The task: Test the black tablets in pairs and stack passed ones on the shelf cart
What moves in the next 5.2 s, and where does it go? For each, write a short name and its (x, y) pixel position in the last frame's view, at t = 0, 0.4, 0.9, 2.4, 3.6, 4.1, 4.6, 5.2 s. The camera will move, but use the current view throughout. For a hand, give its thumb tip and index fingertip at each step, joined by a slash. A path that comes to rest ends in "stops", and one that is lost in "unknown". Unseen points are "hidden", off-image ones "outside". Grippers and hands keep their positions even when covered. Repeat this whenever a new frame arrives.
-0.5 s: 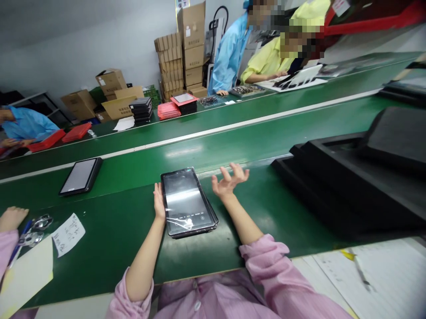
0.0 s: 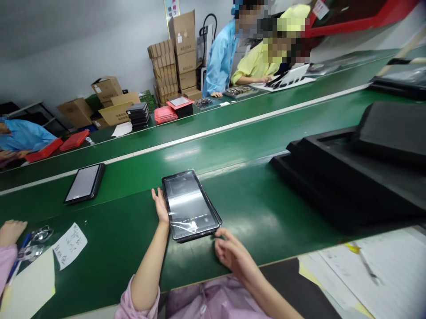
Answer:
black tablet: (190, 205) (166, 210) (167, 160) hidden hidden (225, 152) stops
black tablet: (83, 183) (83, 183) (83, 183) (94, 185) (150, 234) (161, 225) (176, 218) (199, 211)
black tablet: hidden hidden hidden hidden hidden hidden (147, 222) (161, 223)
left hand: (152, 195)/(151, 189) (154, 195)/(158, 188) (155, 194)/(159, 189) (103, 190)/(109, 187) (168, 261)/(158, 240) (128, 250)/(135, 236) (151, 236)/(149, 221) (157, 238)/(146, 228)
right hand: (218, 236)/(217, 235) (209, 218)/(199, 222) (187, 170)/(184, 170) unknown

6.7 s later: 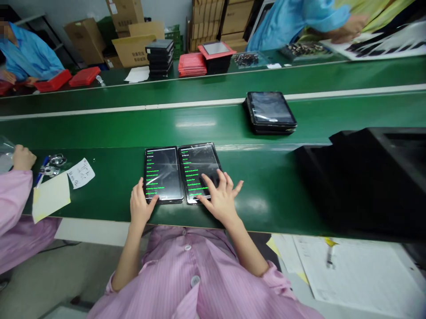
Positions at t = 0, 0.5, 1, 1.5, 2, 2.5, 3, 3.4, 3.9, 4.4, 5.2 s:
black tablet: (202, 173) (202, 173) (202, 173) (202, 173) (202, 173) (207, 179) (206, 178) stops
black tablet: (163, 175) (163, 175) (163, 175) (163, 175) (163, 175) (163, 185) stops
left hand: (157, 193)/(142, 178) (143, 188)/(140, 175) (149, 181)/(148, 171) (152, 160)/(149, 151) (169, 150)/(171, 151) (168, 159)/(169, 154) (169, 162)/(171, 154) (168, 157)/(171, 147) (173, 150)/(169, 156) (162, 155)/(167, 153) (178, 162)/(185, 145)
right hand: (196, 193)/(202, 176) (225, 196)/(233, 179) (198, 180)/(200, 165) (224, 159)/(224, 145) (219, 148)/(209, 141) (220, 146)/(206, 149) (224, 144)/(209, 154) (221, 145)/(209, 152) (227, 141)/(211, 148) (229, 140)/(212, 146) (220, 141)/(217, 151)

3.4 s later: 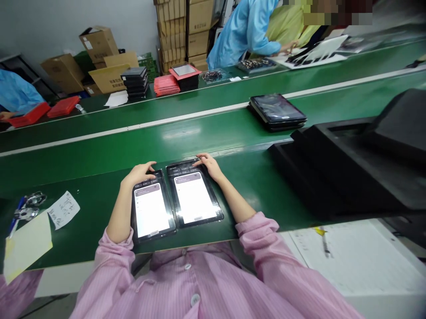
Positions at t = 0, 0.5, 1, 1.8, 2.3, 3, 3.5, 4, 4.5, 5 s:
left hand: (155, 175)/(157, 164) (159, 168)/(156, 174) (149, 175)/(153, 172) (166, 179)/(169, 161) (168, 177)/(168, 159) (159, 187)/(157, 166) (148, 170)/(151, 170) (156, 199)/(155, 168) (157, 195)/(164, 185) (158, 194)/(163, 181)
right hand: (202, 156)/(194, 164) (207, 152)/(195, 159) (208, 151)/(195, 158) (201, 153)/(201, 162) (193, 158)/(199, 159) (192, 170)/(198, 152) (202, 161)/(202, 157) (198, 186)/(204, 163) (204, 181)/(205, 174) (205, 180)/(204, 172)

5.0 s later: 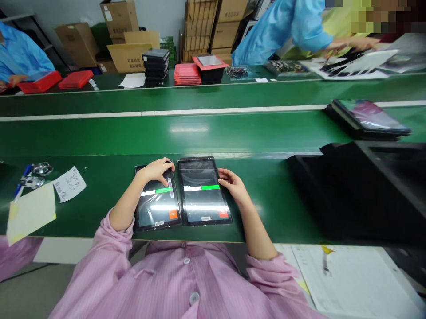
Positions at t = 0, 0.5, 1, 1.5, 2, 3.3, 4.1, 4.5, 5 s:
left hand: (166, 185)/(173, 173) (166, 185)/(173, 172) (166, 186)/(173, 172) (166, 186)/(173, 172) (165, 185)/(173, 172) (152, 179)/(158, 165) (133, 202)/(131, 189) (140, 215)/(132, 193) (165, 180)/(167, 168)
right hand: (218, 179)/(217, 171) (217, 179)/(217, 170) (217, 179)/(217, 170) (217, 179)/(217, 170) (217, 179)/(217, 170) (218, 180)/(217, 170) (217, 180)/(216, 170) (221, 179)/(219, 171) (192, 228)/(190, 218)

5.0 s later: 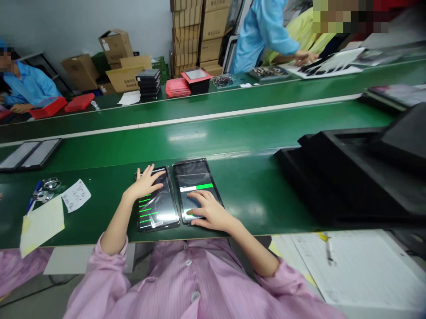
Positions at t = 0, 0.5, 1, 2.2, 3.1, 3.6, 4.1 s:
black tablet: (197, 190) (200, 193) (199, 193) (200, 193) (157, 203) (169, 192) (180, 182)
left hand: (162, 183)/(164, 173) (170, 178)/(170, 175) (168, 175)/(170, 174) (181, 180)/(180, 174) (122, 170)/(131, 161) unknown
right hand: (189, 225)/(187, 216) (211, 163)/(208, 163) (209, 168)/(209, 166) (208, 166)/(203, 168) (166, 173)/(165, 171) (177, 178)/(175, 169) (202, 163)/(196, 154)

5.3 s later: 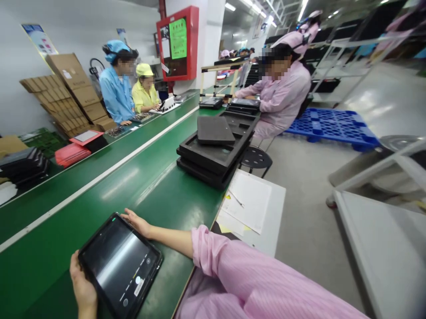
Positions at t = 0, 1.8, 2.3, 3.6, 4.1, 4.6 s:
black tablet: (121, 264) (125, 255) (127, 259) hidden (125, 271) (116, 238)

